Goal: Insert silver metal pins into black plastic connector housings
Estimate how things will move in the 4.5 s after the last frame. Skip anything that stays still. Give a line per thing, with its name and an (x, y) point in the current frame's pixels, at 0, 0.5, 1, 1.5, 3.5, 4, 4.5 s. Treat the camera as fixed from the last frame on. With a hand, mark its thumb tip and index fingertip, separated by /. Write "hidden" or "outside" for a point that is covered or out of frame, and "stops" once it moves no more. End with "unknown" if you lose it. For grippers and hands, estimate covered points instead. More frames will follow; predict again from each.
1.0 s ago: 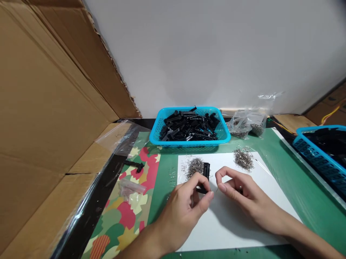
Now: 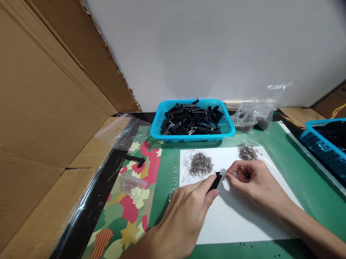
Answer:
black plastic connector housing: (215, 183) (217, 185) (219, 185) (224, 192) (245, 187) (337, 110) hidden
left hand: (215, 188)/(220, 188) (219, 194)/(224, 181) (218, 194)/(223, 187) (227, 203)/(229, 192) (239, 197)/(249, 179) outside/(341, 111) (344, 123)/(339, 120)
right hand: (226, 176)/(229, 184) (224, 178)/(226, 186) (225, 180)/(228, 189) (259, 150)/(252, 186) (244, 138)/(235, 167) (223, 135)/(214, 136) unknown

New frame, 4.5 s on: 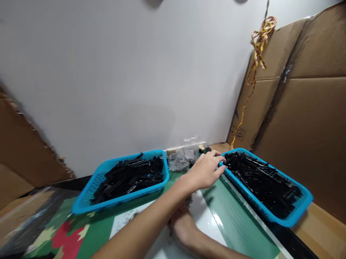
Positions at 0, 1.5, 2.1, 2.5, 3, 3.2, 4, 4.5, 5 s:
black plastic connector housing: hidden hidden (135, 253) outside (121, 249) (125, 251) outside outside outside
left hand: (225, 166)/(226, 162) (145, 162)/(146, 161) (127, 253)/(133, 243) (138, 258)/(145, 240) (123, 243)/(142, 231) (124, 246)/(139, 228) outside outside outside

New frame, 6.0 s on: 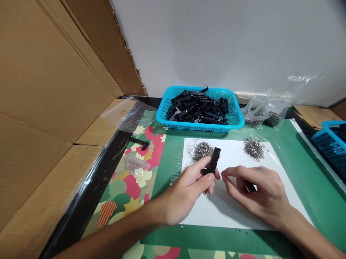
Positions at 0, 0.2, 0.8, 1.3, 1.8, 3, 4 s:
black plastic connector housing: (214, 162) (215, 161) (220, 164) (221, 164) (221, 163) (228, 172) (226, 184)
left hand: (217, 174)/(224, 168) (219, 174)/(225, 163) (219, 177)/(224, 160) (220, 176)/(226, 161) (221, 177)/(226, 169) (215, 177)/(219, 173) (222, 186)/(223, 187)
right hand: (227, 178)/(224, 181) (229, 177)/(223, 180) (229, 181)/(222, 181) (228, 181)/(220, 177) (231, 180)/(219, 175) (256, 172)/(239, 167) (225, 150)/(227, 184)

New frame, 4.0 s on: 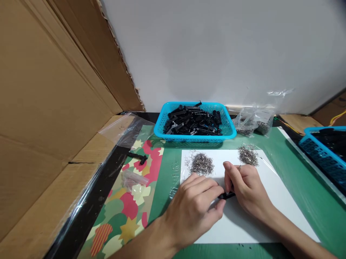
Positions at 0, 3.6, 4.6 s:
black plastic connector housing: (225, 195) hidden (224, 184)
right hand: (221, 161)/(227, 195) (259, 144)/(257, 148) (232, 169)/(230, 174)

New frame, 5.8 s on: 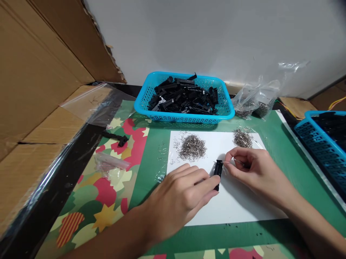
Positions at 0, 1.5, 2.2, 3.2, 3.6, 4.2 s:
black plastic connector housing: (217, 175) (217, 176) (221, 186) (223, 186) (224, 187) (222, 182)
thin metal pin-pushing tool: hidden hidden (253, 162) (245, 163) (244, 164) (251, 159)
left hand: (214, 189)/(220, 183) (214, 191)/(221, 187) (204, 191)/(222, 197) (207, 192)/(227, 195) (204, 192)/(227, 197) (217, 196)/(227, 193)
right hand: (226, 165)/(227, 169) (226, 165)/(225, 168) (238, 152)/(236, 175) (237, 149)/(237, 175) (235, 149)/(237, 175) (244, 142)/(243, 170)

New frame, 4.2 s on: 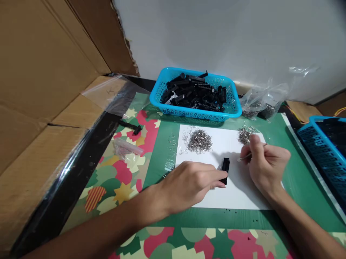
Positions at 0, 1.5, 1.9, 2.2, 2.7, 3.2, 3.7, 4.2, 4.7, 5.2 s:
black plastic connector housing: (224, 171) outside hidden hidden hidden hidden hidden hidden hidden hidden
black plastic connector housing: hidden hidden hidden hidden hidden (212, 113) (201, 157) (203, 166) (200, 146) (205, 145)
thin metal pin-pushing tool: (253, 152) hidden hidden hidden hidden hidden hidden hidden (237, 140) (226, 149)
left hand: (220, 182)/(228, 180) (203, 175)/(226, 172) (200, 175)/(216, 175) (209, 177)/(212, 180) (199, 175)/(207, 178) (205, 156)/(214, 160) (207, 145)/(207, 151) (207, 156)/(207, 168) (200, 145)/(199, 149) (207, 155)/(209, 161)
right hand: (248, 136)/(244, 162) outside outside (244, 96)/(242, 102) (201, 98)/(205, 92) (215, 123)/(213, 127) (221, 160)/(209, 164) (212, 149)/(209, 150) (225, 141)/(225, 148) (212, 153)/(212, 160)

